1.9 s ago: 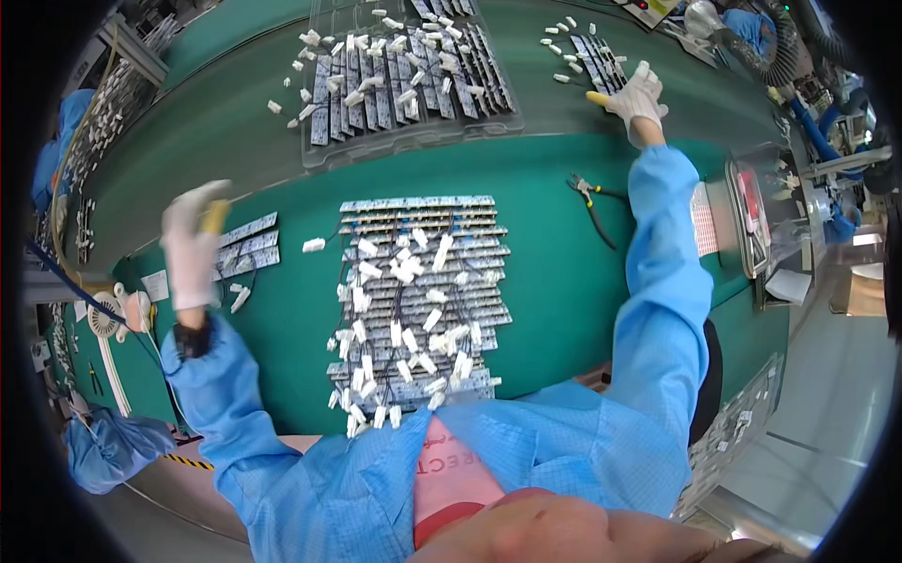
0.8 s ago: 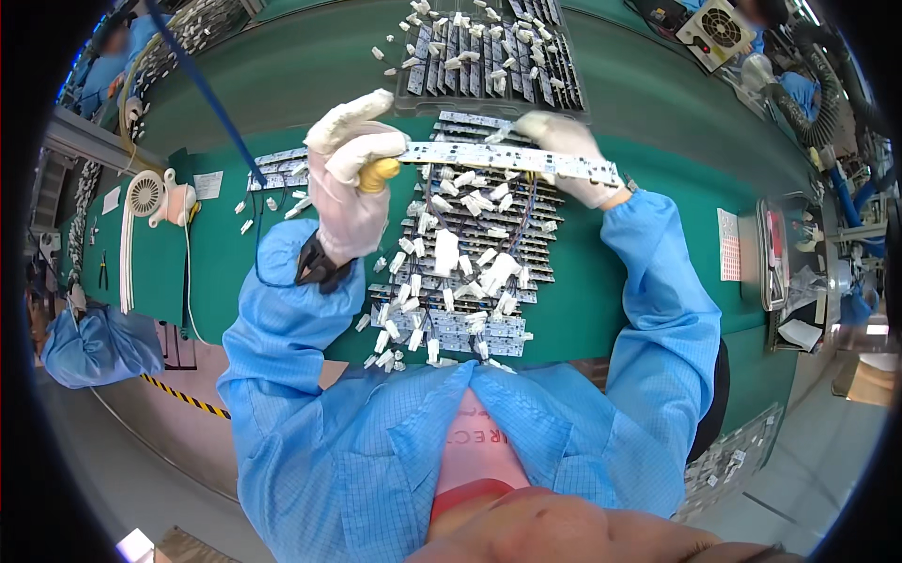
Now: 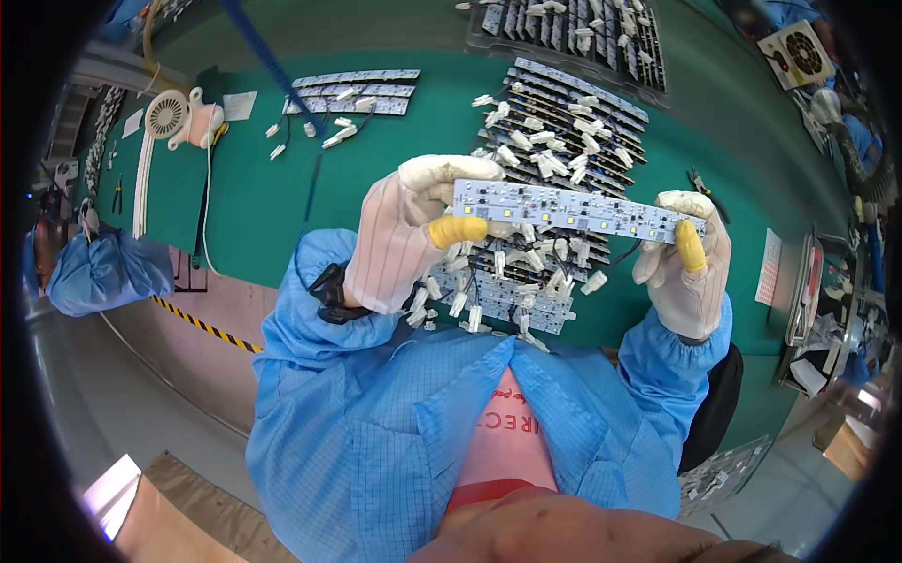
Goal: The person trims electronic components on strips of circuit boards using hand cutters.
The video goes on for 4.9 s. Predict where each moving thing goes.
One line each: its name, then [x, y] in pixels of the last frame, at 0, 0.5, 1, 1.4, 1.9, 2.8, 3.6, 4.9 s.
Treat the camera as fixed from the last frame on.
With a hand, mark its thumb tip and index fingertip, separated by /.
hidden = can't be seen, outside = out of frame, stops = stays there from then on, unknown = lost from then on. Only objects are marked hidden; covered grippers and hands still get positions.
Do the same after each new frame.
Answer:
white LED circuit board strip with wires: [581, 211] [571, 203] [548, 197] [550, 194] [558, 193] [539, 182] [535, 175] [545, 176]
left hand: [485, 231]/[485, 163] [475, 232]/[475, 162] [438, 208]/[434, 146] [433, 186]/[433, 139] [397, 157]/[399, 116] [446, 183]/[437, 138] [440, 173]/[437, 121] [404, 126]/[424, 120]
right hand: [692, 234]/[665, 194] [706, 239]/[684, 188] [680, 231]/[670, 194] [684, 227]/[667, 193] [659, 236]/[653, 192] [692, 225]/[652, 168] [682, 212]/[653, 169] [675, 228]/[636, 207]

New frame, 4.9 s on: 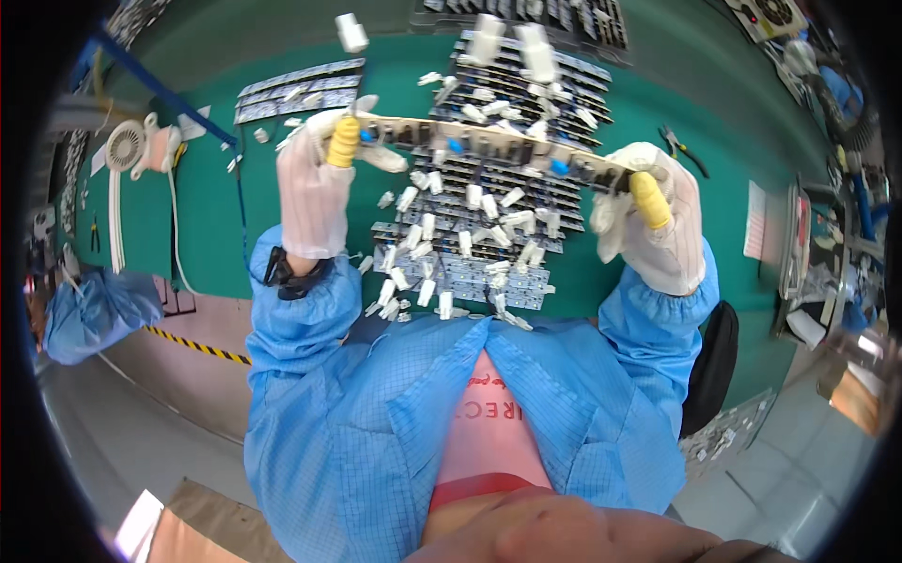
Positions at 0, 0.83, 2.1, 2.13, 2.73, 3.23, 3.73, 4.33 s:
white LED circuit board strip with wires: [490, 146] [469, 128] [298, 66] stops
white LED circuit board strip with wires: [561, 58] [561, 58] [524, 156] [524, 156] [494, 158] [487, 155] [490, 162] [474, 163]
left hand: [344, 117]/[366, 107] [330, 119]/[362, 94] [425, 204]/[405, 136] [423, 204]/[403, 135] [389, 186]/[370, 125] [359, 169]/[365, 131] [358, 178]/[357, 129] [356, 176]/[351, 123]
right hand: [644, 186]/[601, 167] [615, 164]/[580, 111] [646, 145]/[624, 117] [648, 144]/[624, 118] [629, 161]/[622, 124] [649, 173]/[615, 137] [641, 176]/[623, 135] [631, 175]/[607, 144]

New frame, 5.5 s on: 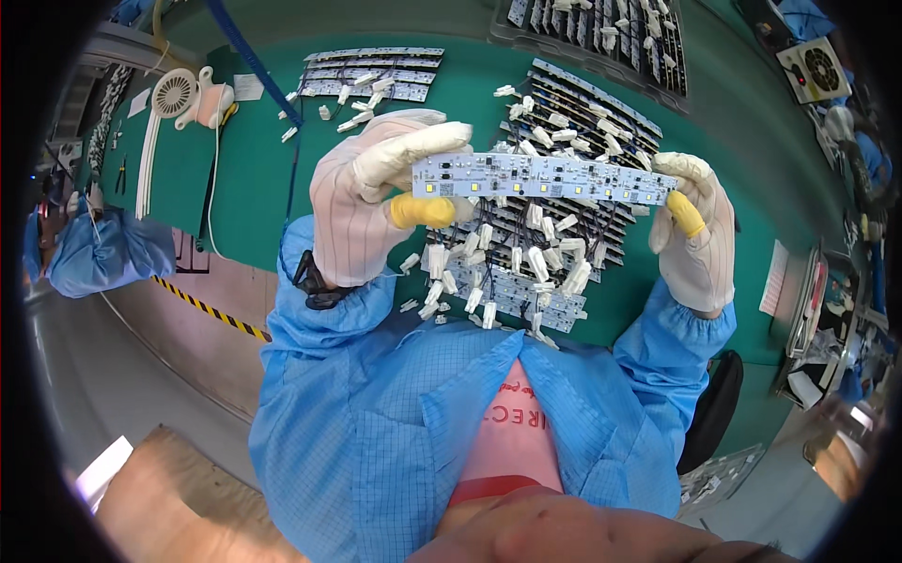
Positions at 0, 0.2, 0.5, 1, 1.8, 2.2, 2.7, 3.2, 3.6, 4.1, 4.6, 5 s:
white LED circuit board strip with wires: [547, 176] [539, 159] [542, 164] [543, 165] [546, 167] [545, 162] [412, 20] [392, 53] [376, 68] stops
white LED circuit board strip with wires: [600, 91] [600, 91] [600, 91] [600, 91] [600, 91] [600, 91] [600, 91] [594, 92] [600, 77] [579, 184] [573, 182] [553, 182]
left hand: [464, 215]/[451, 120] [438, 154]/[430, 98] [438, 172]/[437, 111] [425, 115]/[426, 82] [391, 129]/[411, 96] [389, 121]/[421, 111] [312, 39]/[335, 9] [351, 66]/[370, 52] [304, 74]/[315, 49] [485, 206]/[482, 133] [480, 198]/[469, 139] [437, 170]/[437, 120]
right hand: [682, 201]/[658, 161] [686, 215]/[657, 167] [704, 231]/[655, 163] [676, 240]/[641, 182] [664, 218]/[639, 202] [680, 183]/[635, 182] [668, 177]/[671, 118] [657, 116]/[660, 94] [679, 125]/[680, 105] [684, 205]/[676, 179] [712, 213]/[682, 178] [714, 248]/[670, 181]

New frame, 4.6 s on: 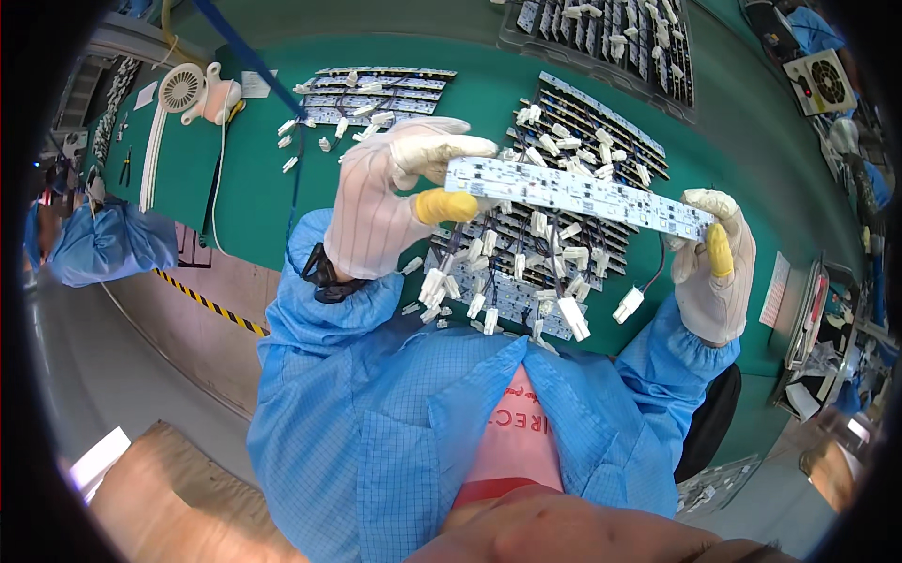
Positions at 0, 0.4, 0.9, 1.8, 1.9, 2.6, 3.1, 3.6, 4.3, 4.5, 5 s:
white LED circuit board strip with wires: [582, 193] [565, 192] [565, 185] [550, 179] [552, 178] [559, 174] [563, 170] [544, 174] [563, 183] [548, 178] [555, 164]
left hand: [489, 206]/[480, 147] [448, 177]/[449, 125] [447, 156]/[452, 124] [433, 142]/[440, 108] [430, 144]/[434, 104] [455, 138]/[450, 98] [458, 155]/[463, 108] [437, 114]/[436, 81] [437, 110]/[454, 108] [415, 106]/[443, 110] [430, 121]/[458, 103]
right hand: [718, 229]/[690, 193] [719, 265]/[677, 196] [706, 232]/[669, 199] [688, 242]/[669, 200] [697, 242]/[673, 195] [702, 258]/[671, 188] [701, 231]/[673, 180] [677, 250]/[655, 195] [711, 258]/[660, 223] [707, 230]/[652, 215] [687, 232]/[657, 175]

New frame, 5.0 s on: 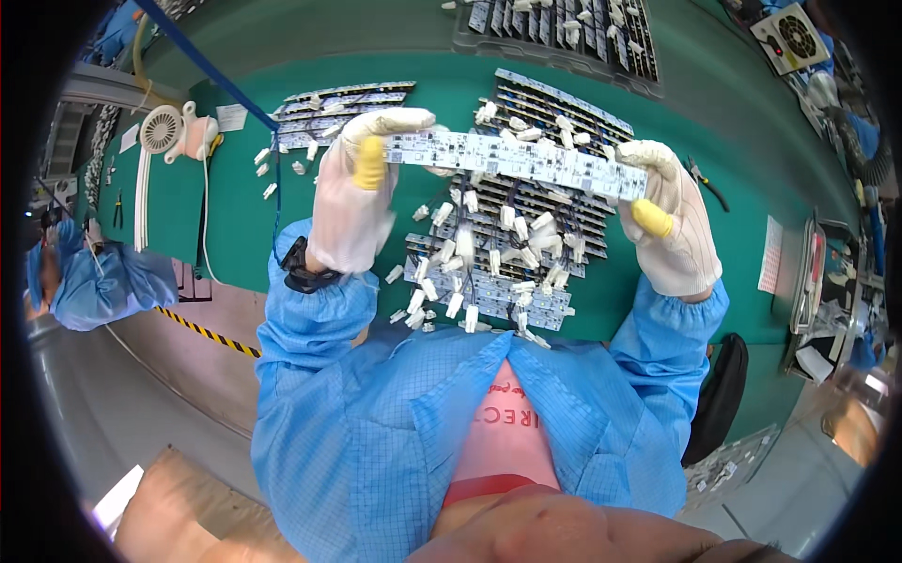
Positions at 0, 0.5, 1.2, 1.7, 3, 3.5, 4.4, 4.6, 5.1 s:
white LED circuit board strip with wires: [517, 158] [356, 82] stops
white LED circuit board strip with wires: [567, 96] [565, 104] [547, 177] [540, 179] [553, 220] [540, 226] [552, 222] [548, 209] [540, 189]
black and yellow hand cutters: [702, 180] [702, 180] hidden hidden [656, 188] [563, 217] [645, 171] [703, 196] hidden
left hand: [385, 134]/[411, 113] [301, 78]/[306, 68] [449, 198]/[443, 147] [433, 205]/[434, 149] [477, 229]/[470, 178] [501, 247]/[485, 197] [477, 225]/[470, 183] [459, 211]/[457, 160] [436, 233]/[428, 158]
right hand: [652, 204]/[619, 153] [620, 137]/[622, 120] [656, 205]/[644, 155] [690, 203]/[649, 166] [663, 190]/[646, 171] [552, 249]/[569, 192] [633, 190]/[638, 166] [703, 207]/[718, 186] [678, 195]/[647, 156]

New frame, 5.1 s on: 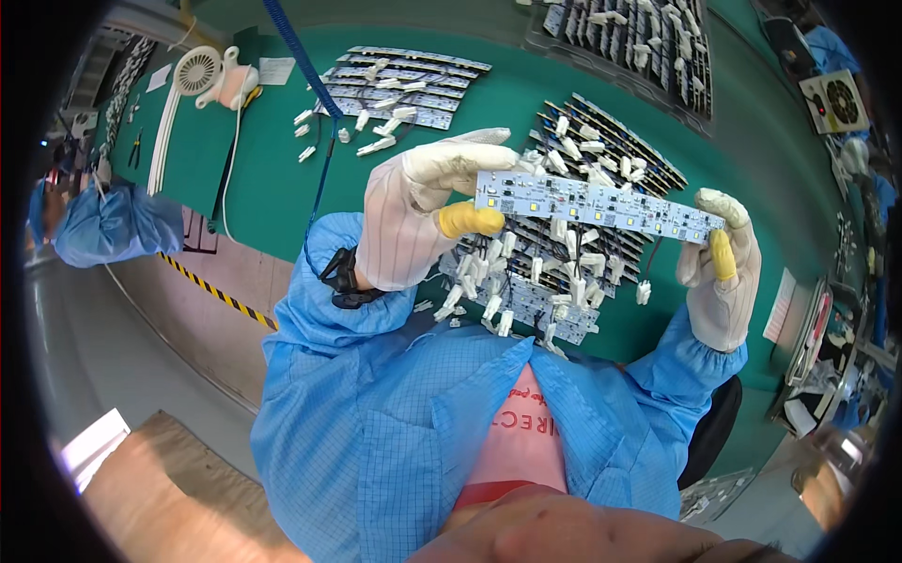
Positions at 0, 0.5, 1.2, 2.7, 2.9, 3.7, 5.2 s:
white LED circuit board strip with wires: [602, 205] [593, 197] [591, 197] [579, 166] [578, 166] [574, 179] [581, 164]
left hand: [499, 232]/[501, 152] [473, 189]/[473, 128] [437, 155]/[427, 101] [471, 138]/[462, 89] [462, 134]/[454, 89] [444, 112]/[448, 85] [445, 112]/[482, 109]
right hand: [727, 238]/[699, 193] [731, 256]/[706, 195] [711, 262]/[687, 203] [713, 253]/[683, 186] [720, 257]/[682, 182] [697, 270]/[659, 197] [708, 216]/[674, 201]

